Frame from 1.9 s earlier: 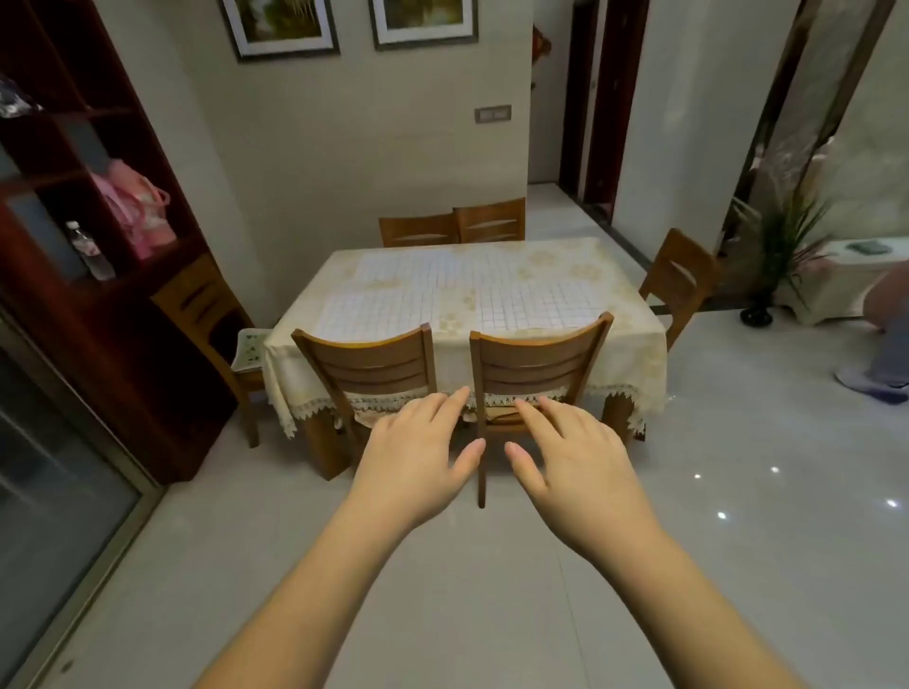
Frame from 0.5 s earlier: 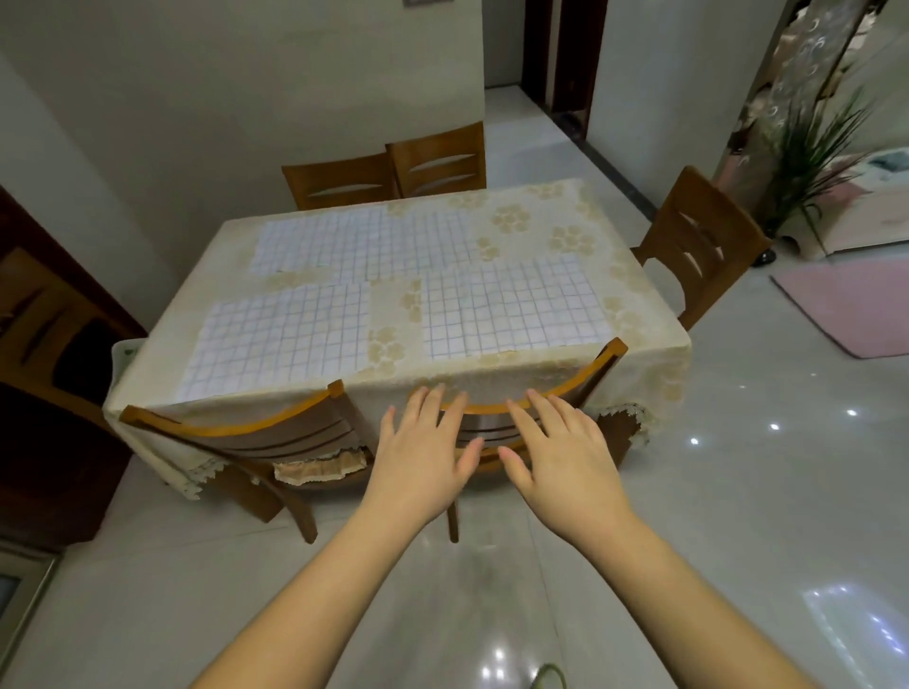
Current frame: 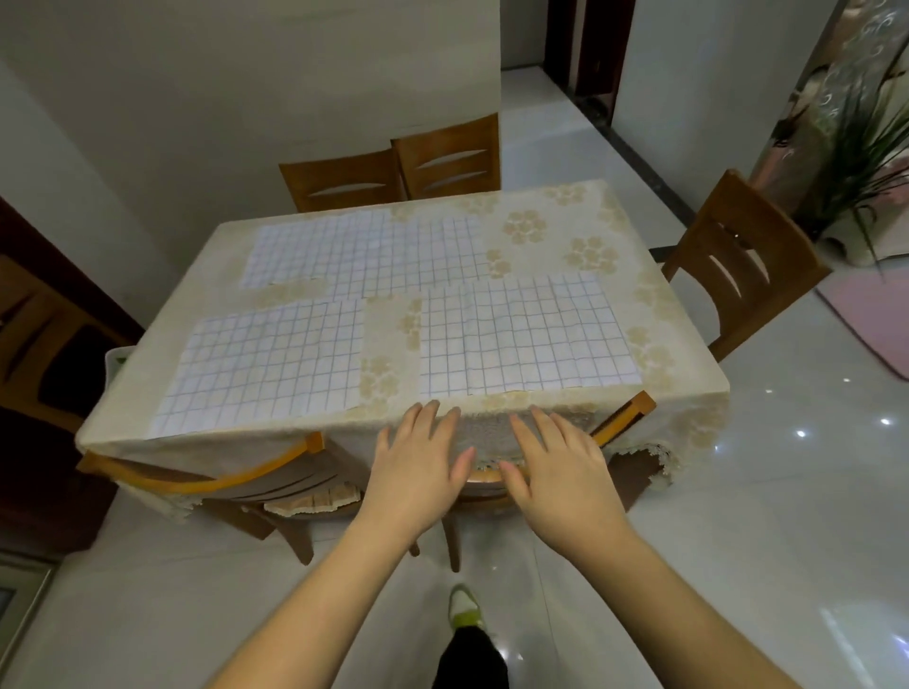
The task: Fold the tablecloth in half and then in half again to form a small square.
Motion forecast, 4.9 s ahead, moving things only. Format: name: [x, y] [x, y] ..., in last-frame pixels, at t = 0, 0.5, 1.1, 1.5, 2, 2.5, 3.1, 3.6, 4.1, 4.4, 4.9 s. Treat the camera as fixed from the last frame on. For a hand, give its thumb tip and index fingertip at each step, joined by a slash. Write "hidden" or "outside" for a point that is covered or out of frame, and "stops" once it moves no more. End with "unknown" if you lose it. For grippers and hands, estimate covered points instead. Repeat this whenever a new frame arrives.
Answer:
white grid-patterned cloth: [520, 334] [520, 334] [520, 334] [520, 334] [520, 336] [501, 335] [512, 334] [539, 344] [539, 361] stops
left hand: [470, 443]/[455, 400] [436, 353]/[434, 335] [437, 359]/[441, 352] [437, 374]/[439, 370] [430, 385]/[423, 392] [406, 359]/[398, 356] [499, 314]/[506, 314] [570, 336]/[566, 325] [494, 350]/[482, 355] [494, 352]/[485, 360] [485, 353]/[481, 351]
right hand: [506, 469]/[520, 444] [451, 349]/[460, 316] [481, 359]/[488, 327] [507, 374]/[511, 356] [518, 379]/[521, 368] [496, 383]/[500, 373] [507, 280]/[505, 294] [567, 306]/[573, 315] [581, 335]/[582, 337] [581, 318]/[583, 322] [588, 325]/[589, 323]

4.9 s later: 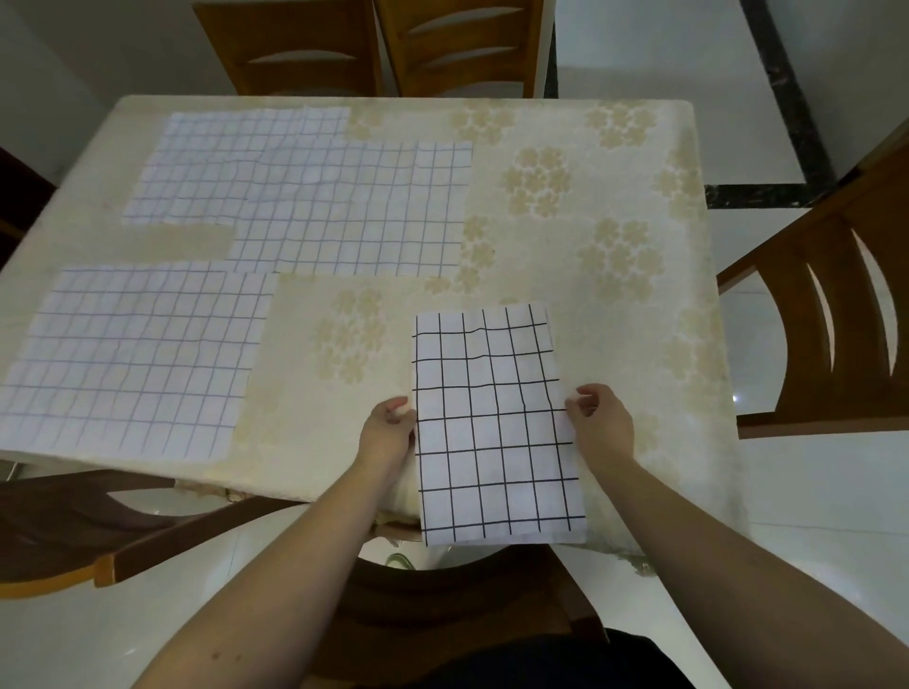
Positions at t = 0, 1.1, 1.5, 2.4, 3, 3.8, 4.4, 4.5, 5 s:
white grid-patterned cloth: [493, 419] [470, 421] [455, 413] [427, 427] [432, 437] [426, 446] [452, 440] [460, 436] [464, 441]
left hand: [412, 413]/[409, 404] [406, 397]/[412, 375] [381, 376]/[398, 365] [320, 400]/[324, 411] [359, 374]/[359, 373] [352, 459]/[353, 452] [428, 440]/[428, 431] [449, 442]/[447, 438] [429, 414]/[432, 400]
right hand: [572, 400]/[578, 391] [562, 400]/[565, 399] [546, 390]/[543, 381] [504, 428]/[511, 428] [496, 403]/[512, 385] [429, 448]/[430, 434] [482, 448]/[470, 447] [497, 446]/[485, 443] [520, 437]/[517, 429]

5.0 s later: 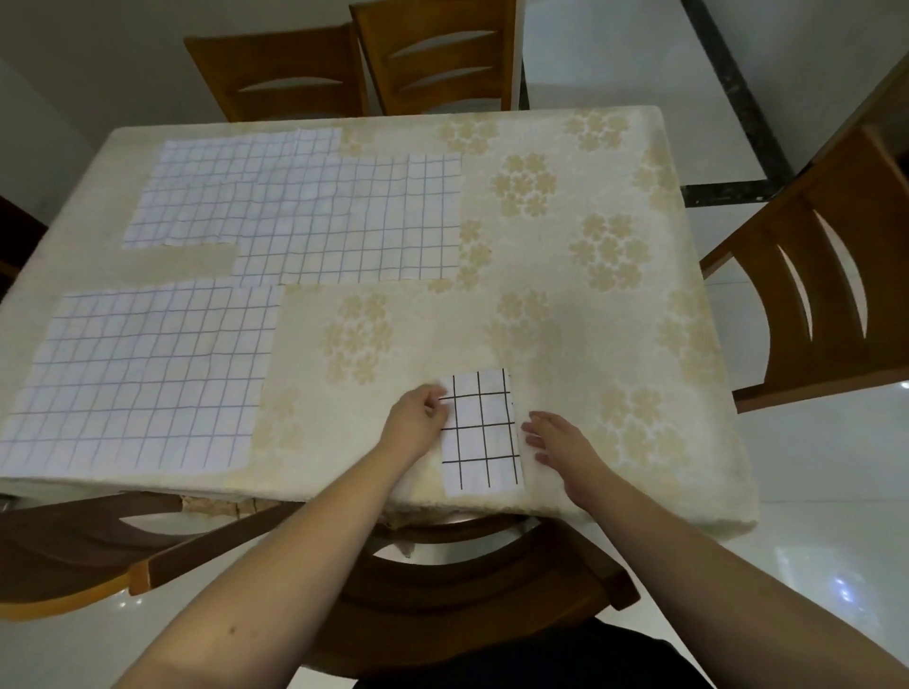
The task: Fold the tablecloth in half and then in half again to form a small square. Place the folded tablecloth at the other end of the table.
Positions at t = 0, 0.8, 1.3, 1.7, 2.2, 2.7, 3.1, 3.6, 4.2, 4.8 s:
white grid-patterned cloth: [479, 430] [488, 447] [469, 438] [412, 430] [371, 455] [475, 519] [666, 634] outside outside outside
left hand: [445, 405]/[446, 392] [475, 392]/[465, 386] [459, 407]/[456, 403] [351, 410]/[353, 401] [304, 436]/[315, 422] [403, 460]/[408, 469] [584, 551]/[577, 573] [848, 687]/[841, 677] outside outside
right hand: [534, 418]/[529, 414] [526, 450]/[531, 423] [484, 458]/[507, 464] [463, 429]/[458, 421] [417, 443]/[416, 444] [536, 541]/[546, 517] [787, 670]/[755, 649] outside outside outside

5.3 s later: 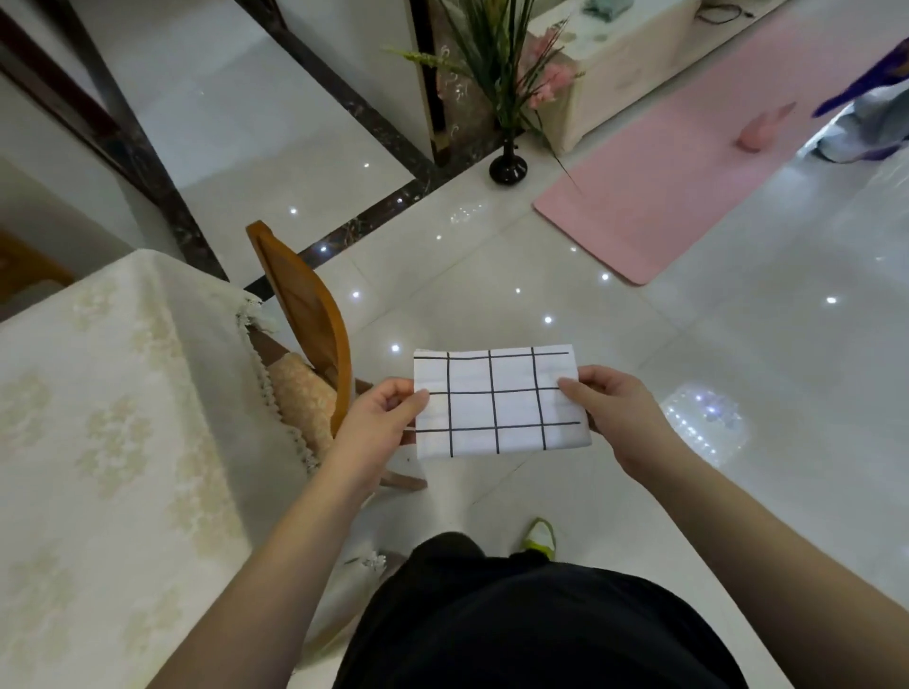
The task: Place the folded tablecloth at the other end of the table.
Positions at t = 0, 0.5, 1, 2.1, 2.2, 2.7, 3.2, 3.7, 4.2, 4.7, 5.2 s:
white grid-patterned cloth: [498, 401] [484, 309] [431, 228] [301, 164] [279, 163] [225, 158] [152, 137] [87, 191] [43, 263] [78, 327] [100, 328]
left hand: [425, 394]/[432, 395] [419, 299]/[423, 301] [371, 223]/[376, 224] [245, 164]/[254, 163] [220, 158]/[231, 163] [173, 165]/[181, 167] [109, 140]/[118, 143] [63, 197]/[69, 194] [42, 267]/[43, 262] [80, 302]/[87, 302] [106, 294]/[110, 293]
right hand: [564, 381]/[555, 383] [534, 275]/[527, 279] [463, 175]/[459, 181] [309, 109]/[308, 115] [284, 106]/[284, 111] [214, 97]/[215, 104] [132, 83]/[134, 88] [45, 140]/[49, 146] outside [5, 323]/[13, 330] [28, 340]/[31, 348]

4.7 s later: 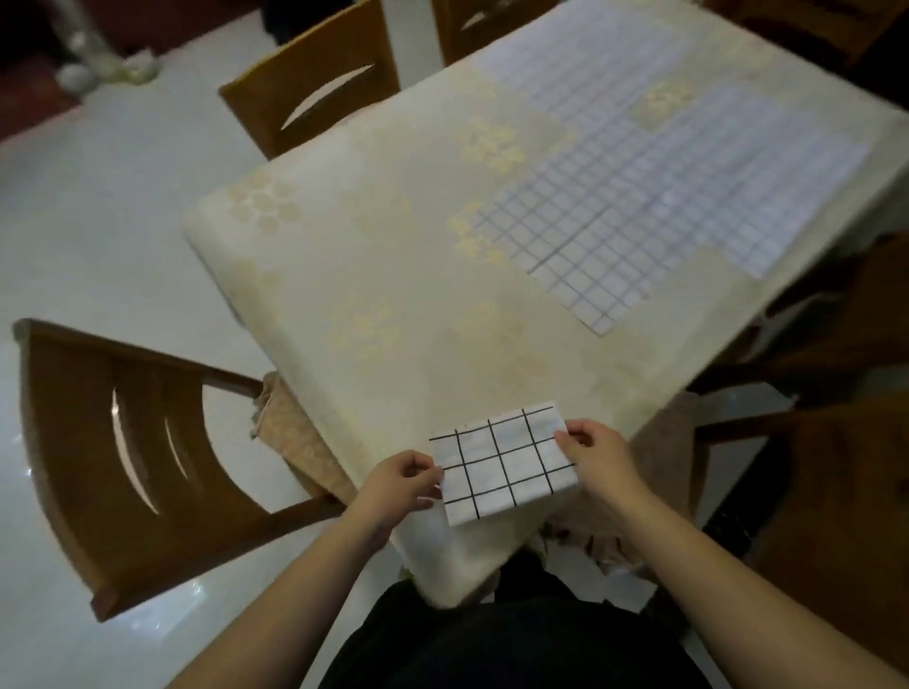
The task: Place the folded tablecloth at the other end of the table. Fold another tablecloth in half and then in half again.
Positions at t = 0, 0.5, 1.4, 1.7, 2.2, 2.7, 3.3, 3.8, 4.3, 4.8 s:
white grid-patterned cloth: [503, 460] [492, 470] [489, 469] [488, 467] [486, 474] stops
white grid-patterned cloth: [599, 223] [599, 223] [599, 223] [599, 223] [599, 223] [599, 223] [607, 210] [600, 223] [539, 280] [490, 311]
left hand: [441, 469]/[436, 474] [442, 502]/[441, 505] [488, 505]/[456, 462] [476, 516]/[453, 464] [459, 434]/[479, 411] [519, 357]/[533, 331] [553, 282]/[557, 256] [544, 293]/[534, 270] [444, 341]/[459, 321] [418, 364]/[415, 352]
right hand: [556, 434]/[558, 433] [528, 421]/[530, 417] [503, 455]/[499, 413] [514, 431]/[514, 386] [575, 402]/[575, 386] [598, 365]/[600, 339] [607, 299]/[613, 271] [605, 315]/[611, 288] [581, 399]/[551, 355] [509, 398]/[510, 378]

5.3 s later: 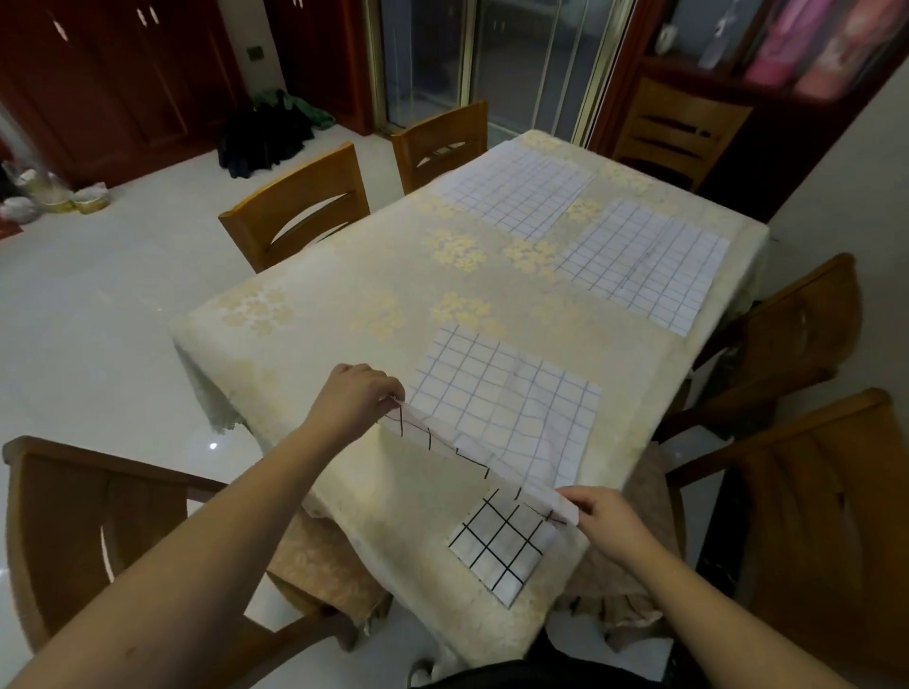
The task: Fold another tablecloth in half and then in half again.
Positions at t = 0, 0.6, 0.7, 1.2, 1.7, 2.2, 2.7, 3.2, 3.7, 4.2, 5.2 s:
white grid-patterned cloth: [497, 419] [518, 406] [522, 399] [531, 389] [511, 396] [504, 406] [493, 411] [492, 416] [492, 425] [500, 429] [473, 425]
left hand: [395, 399]/[398, 395] [452, 332]/[448, 332] [466, 323]/[458, 326] [508, 313]/[503, 301] [421, 362]/[407, 378] [404, 387]/[398, 396] [388, 403]/[381, 411] [387, 427]/[383, 432] [405, 451]/[385, 451] [440, 442]/[446, 458] [451, 442]/[435, 437]
right hand: [546, 508]/[540, 505] [539, 522]/[535, 444] [536, 535]/[530, 439] [540, 437]/[540, 455] [567, 423]/[579, 456] [554, 466]/[568, 487] [579, 459]/[574, 473] [569, 476]/[582, 492] [576, 465]/[585, 474] [561, 503]/[570, 497] [536, 384]/[532, 376]

